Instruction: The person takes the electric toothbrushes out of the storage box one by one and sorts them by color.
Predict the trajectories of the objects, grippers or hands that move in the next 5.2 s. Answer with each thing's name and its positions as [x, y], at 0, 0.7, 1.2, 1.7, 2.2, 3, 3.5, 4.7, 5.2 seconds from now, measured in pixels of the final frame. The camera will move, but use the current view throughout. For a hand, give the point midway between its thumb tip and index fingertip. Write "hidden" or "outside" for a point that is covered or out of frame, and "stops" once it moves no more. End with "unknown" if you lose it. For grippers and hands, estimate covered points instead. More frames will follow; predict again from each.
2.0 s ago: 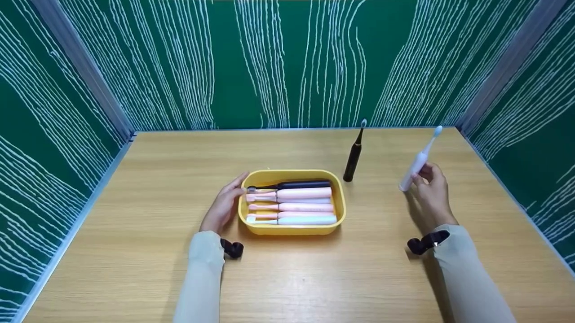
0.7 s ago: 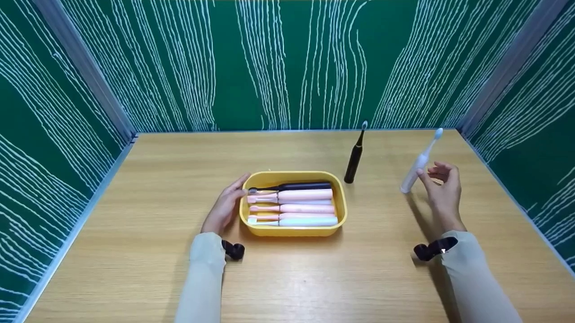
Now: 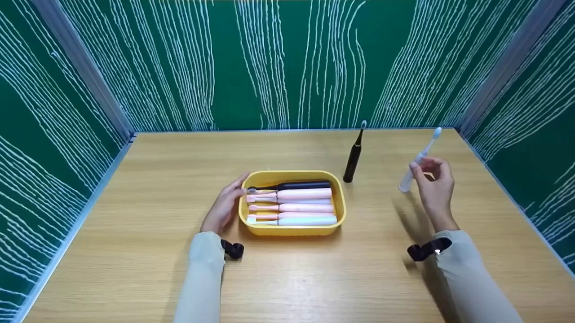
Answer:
right hand: [429, 160] [388, 157] [360, 165] [343, 171] [331, 178] [315, 188] [310, 190] [310, 197] [310, 198]

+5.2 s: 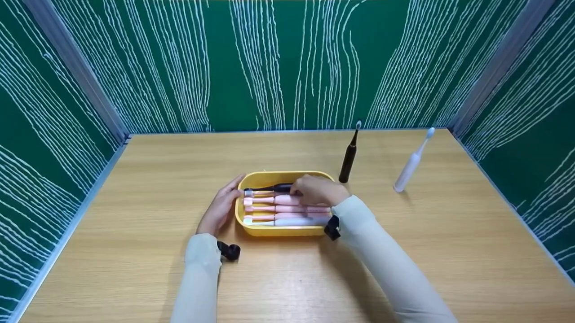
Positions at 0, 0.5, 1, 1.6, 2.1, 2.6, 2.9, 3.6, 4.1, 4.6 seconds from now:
pink electric toothbrush: [288, 199] [289, 200] [288, 198] [291, 189] [304, 174] [326, 156] [339, 153] [376, 152] [403, 153] [432, 158]
right hand: [306, 198] [309, 199] [312, 200] [313, 192] [325, 177] [343, 163] [354, 160] [388, 160] [413, 160] [438, 167]

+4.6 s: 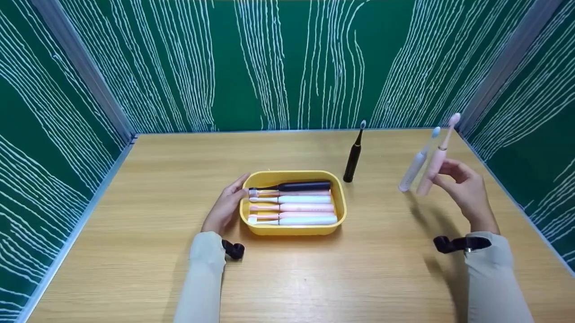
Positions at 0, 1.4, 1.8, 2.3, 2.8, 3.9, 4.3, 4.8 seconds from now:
pink electric toothbrush: [438, 158] [479, 175] [482, 179] [489, 182] [491, 183] [485, 182] stops
right hand: [444, 167] [484, 178] [486, 181] [492, 185] [493, 186] [490, 186] [496, 183] [516, 177]

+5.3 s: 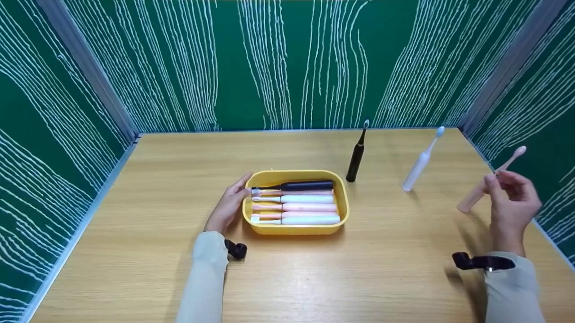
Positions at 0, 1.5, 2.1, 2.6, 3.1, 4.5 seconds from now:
right hand: [510, 170] [399, 163] [362, 165] [337, 172] [318, 181] [318, 187]

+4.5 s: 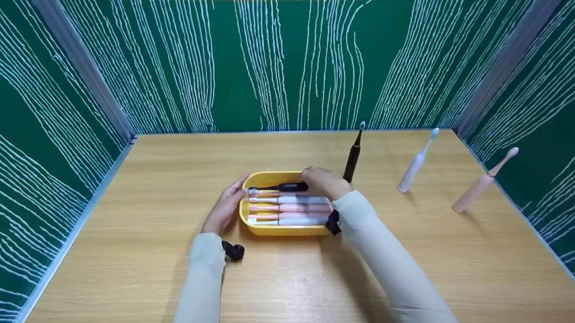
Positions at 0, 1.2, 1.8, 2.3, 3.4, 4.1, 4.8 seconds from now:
black electric toothbrush: [291, 188] [293, 191] [294, 191] [292, 189] [297, 171] [309, 160] [328, 152]
right hand: [314, 187] [317, 189] [317, 190] [315, 189] [319, 177] [329, 167] [345, 161]

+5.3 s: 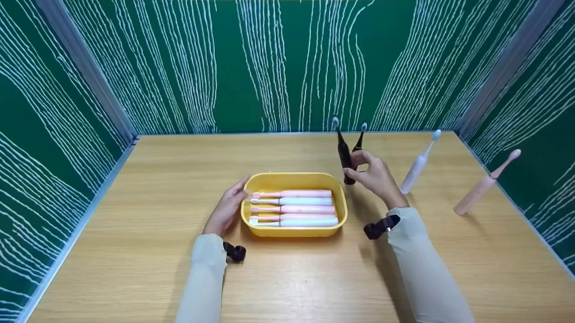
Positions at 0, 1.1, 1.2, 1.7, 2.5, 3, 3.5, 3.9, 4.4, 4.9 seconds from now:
black electric toothbrush: [344, 153] [368, 156] [369, 156] [370, 158] [366, 159] stops
right hand: [359, 163] [378, 167] stops

